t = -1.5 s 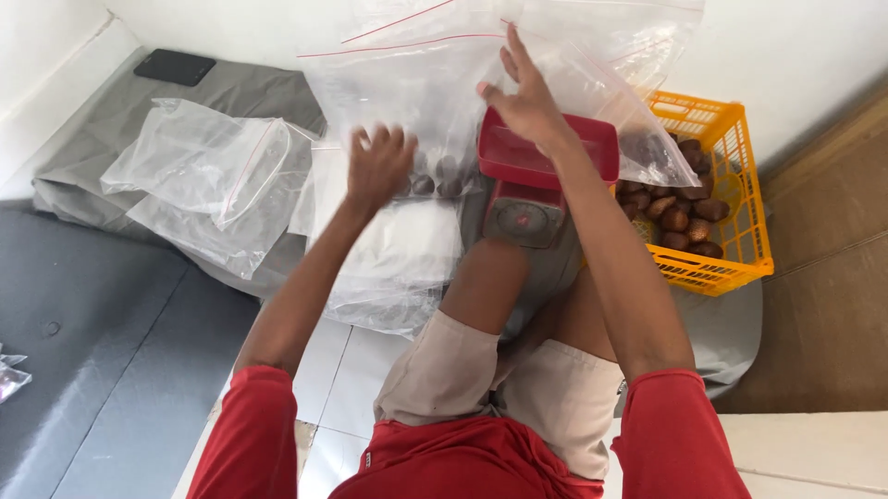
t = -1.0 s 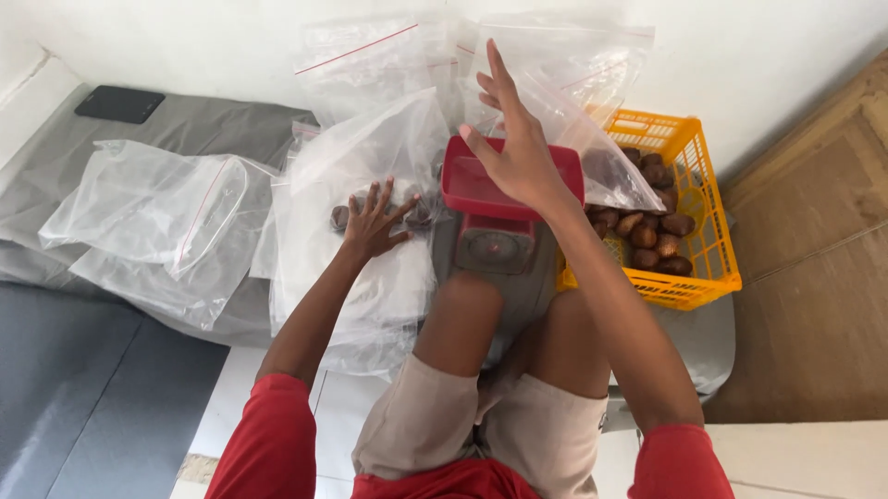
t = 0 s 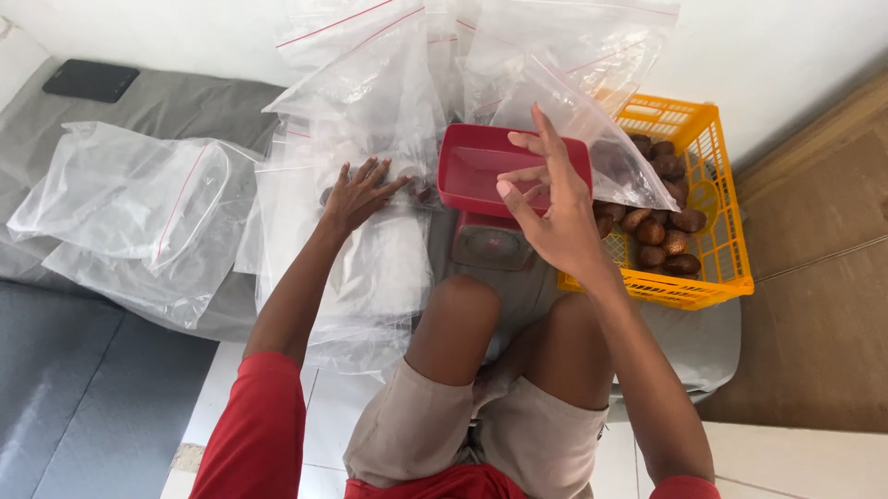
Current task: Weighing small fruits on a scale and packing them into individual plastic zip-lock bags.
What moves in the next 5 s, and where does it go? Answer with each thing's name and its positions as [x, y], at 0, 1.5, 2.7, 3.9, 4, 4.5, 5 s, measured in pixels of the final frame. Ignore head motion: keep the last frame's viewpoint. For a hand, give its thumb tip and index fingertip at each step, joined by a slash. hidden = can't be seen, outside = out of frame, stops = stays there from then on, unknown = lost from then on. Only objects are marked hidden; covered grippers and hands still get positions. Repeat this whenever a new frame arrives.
clear zip-lock bag filled with fruits: [364, 118] [357, 150] stops
small brown fruit: hidden hidden hidden [659, 249] [664, 249] [589, 278] [544, 249]
left hand: [384, 201]/[406, 176] [406, 167]/[392, 125] [531, 278]/[541, 242] [537, 305]/[559, 282] [539, 302]/[559, 280] [569, 329]/[566, 264] [548, 280]/[539, 230]
right hand: [502, 185]/[536, 108] [766, 203]/[772, 187] [652, 277]/[672, 268] [675, 246]/[668, 255] [681, 243]/[671, 265] [597, 287]/[598, 267] [574, 293]/[582, 252]

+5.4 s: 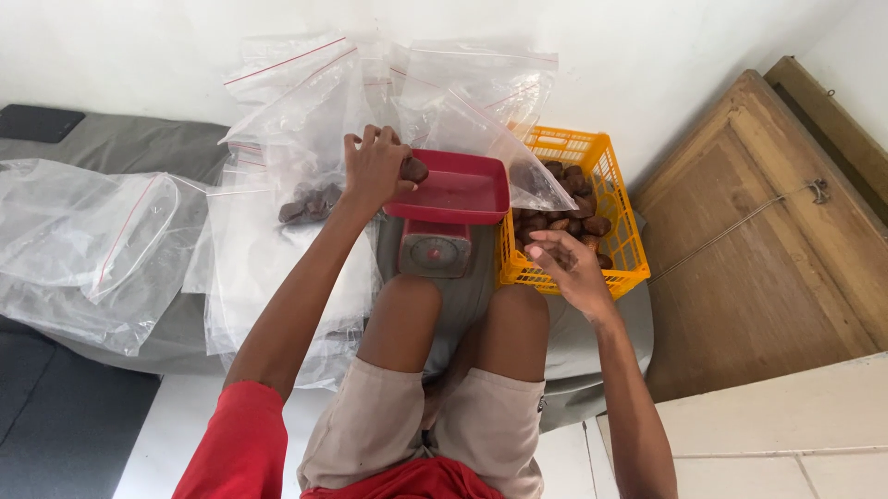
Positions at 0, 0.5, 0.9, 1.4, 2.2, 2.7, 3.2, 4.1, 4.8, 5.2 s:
small brown fruit: hidden hidden hidden hidden [560, 255] [559, 256] [493, 164] [475, 178] [468, 180] [468, 181]
left hand: [410, 186]/[404, 159] [412, 187]/[400, 168] [408, 190]/[393, 164] [436, 163]/[433, 147] [548, 268]/[556, 231] [545, 267]/[554, 237] [495, 182]/[483, 149] [470, 191]/[464, 160] [469, 185]/[459, 161] [486, 174]/[481, 150]
right hand: [530, 251]/[530, 234] [579, 249]/[585, 243] [571, 264]/[576, 255] [578, 261]/[583, 247] [562, 247]/[565, 251] [583, 233]/[565, 234] [591, 233]/[589, 234] [582, 246]/[599, 239] [586, 256]/[603, 241] [581, 250]/[594, 245]

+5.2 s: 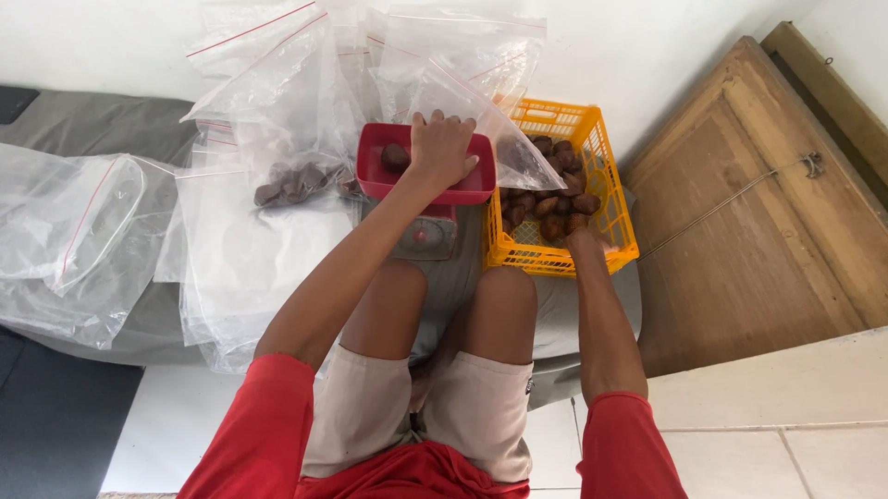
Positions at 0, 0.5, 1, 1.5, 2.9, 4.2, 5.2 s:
small brown fruit: hidden hidden [574, 225] [574, 228] [412, 178] [402, 179] [402, 179]
small brown fruit: hidden hidden hidden hidden hidden [550, 230] [561, 211]
left hand: [473, 157]/[466, 131] [514, 167]/[519, 142] [554, 239]/[567, 203] [559, 235]/[571, 204] [410, 184]/[398, 166] [527, 243]/[536, 217] [563, 235]/[559, 202]
right hand: [572, 233]/[585, 228] [547, 237]/[569, 236] [573, 198]/[568, 226] [574, 204]/[566, 228] [557, 240]/[568, 224] [557, 224]/[558, 232] [581, 183]/[579, 231]

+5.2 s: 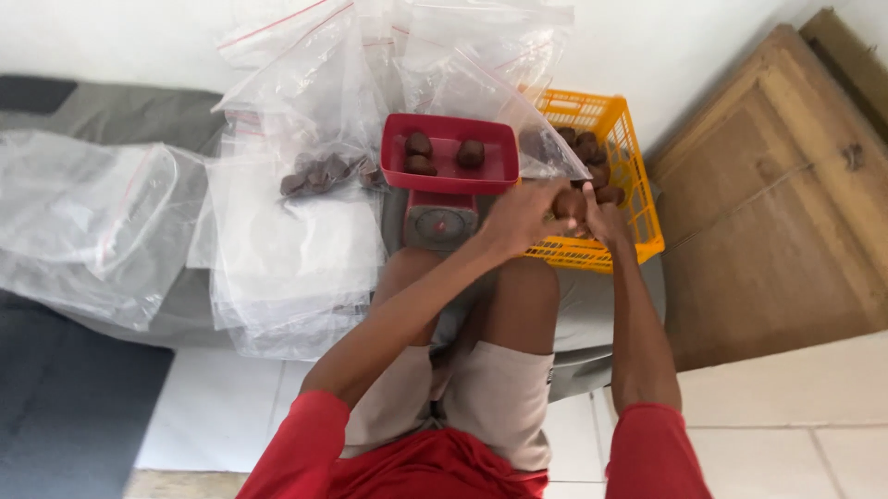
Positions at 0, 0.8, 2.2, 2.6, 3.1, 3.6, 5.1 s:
small brown fruit: [568, 205] [472, 176] stops
empty clear zip-lock bag: [294, 233] [294, 233] [294, 233] [282, 239] [265, 190] [267, 165] [257, 216]
left hand: [569, 226]/[567, 195] [475, 181]/[461, 164] [328, 301]/[315, 262] [302, 251]/[302, 241] [279, 149]/[272, 166] [272, 114]/[265, 133] unknown
right hand: [587, 182]/[583, 230] [561, 216]/[577, 246] [564, 223]/[580, 246] [563, 222]/[576, 246] [565, 220]/[575, 246] [574, 214]/[579, 221] [390, 271]/[396, 276]

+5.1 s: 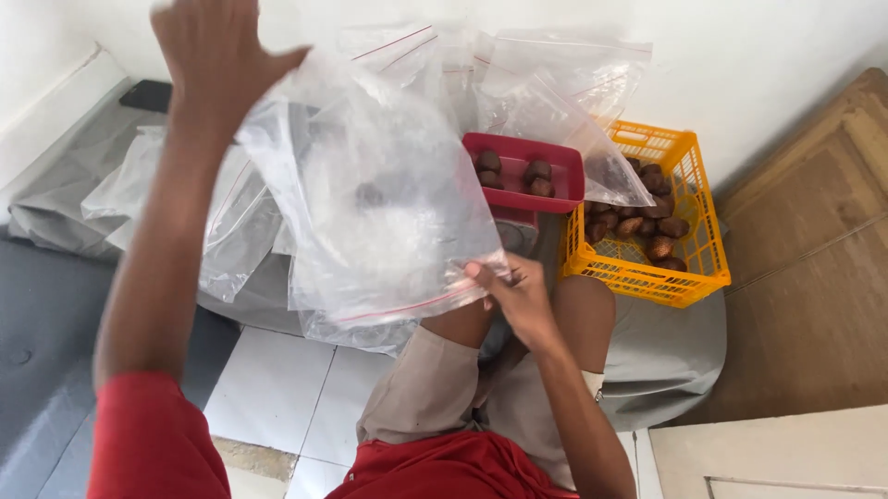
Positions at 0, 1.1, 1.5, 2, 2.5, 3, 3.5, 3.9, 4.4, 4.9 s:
empty clear zip-lock bag: [377, 201] [419, 310] [405, 306] [428, 299] [407, 280] [423, 279] [416, 300] [412, 303] [411, 314] [410, 297]
right hand: [466, 267]/[471, 272] [466, 282]/[466, 309] [438, 329]/[460, 292] [506, 298]/[507, 286] [518, 259]/[518, 246] [511, 276]/[511, 258] [503, 281]/[498, 273] [507, 294]/[497, 291] [511, 300]/[509, 305] [482, 316]/[500, 304]

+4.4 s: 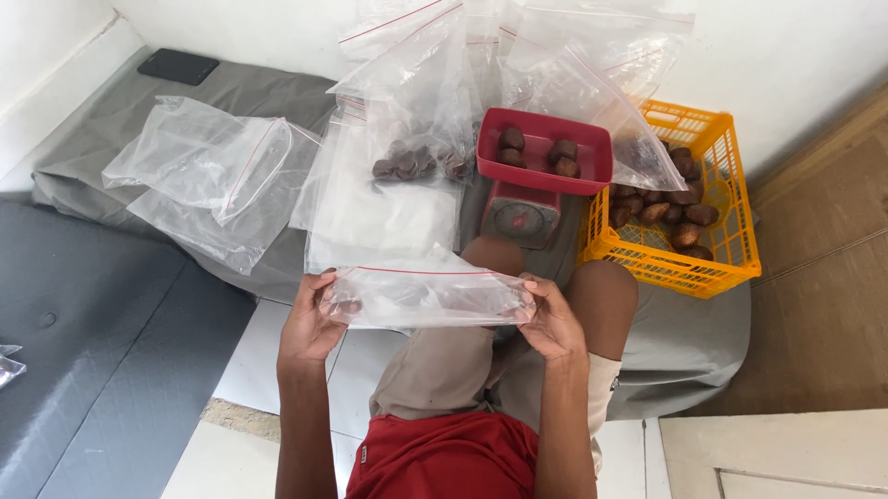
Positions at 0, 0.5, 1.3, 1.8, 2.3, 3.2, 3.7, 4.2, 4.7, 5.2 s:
empty clear zip-lock bag: [427, 291] [429, 272] [463, 258] [442, 293] [424, 306] [407, 292] [445, 227] [447, 247] [442, 283] [439, 291]
left hand: [325, 274]/[330, 278] [349, 287]/[333, 276] [384, 274]/[372, 255] [360, 276]/[372, 272] [332, 273]/[341, 275] [298, 267]/[301, 278] [370, 272]/[359, 256] [363, 266]/[353, 252] [357, 272]/[363, 269] [339, 275]/[349, 278]
right hand: [529, 281]/[527, 286] [500, 295]/[519, 284] [547, 270]/[556, 248] [533, 272]/[529, 260] [520, 280]/[506, 272] [515, 286]/[502, 287] [525, 276]/[530, 275] [529, 274]/[534, 259] [526, 270]/[525, 258] [529, 282]/[520, 284]

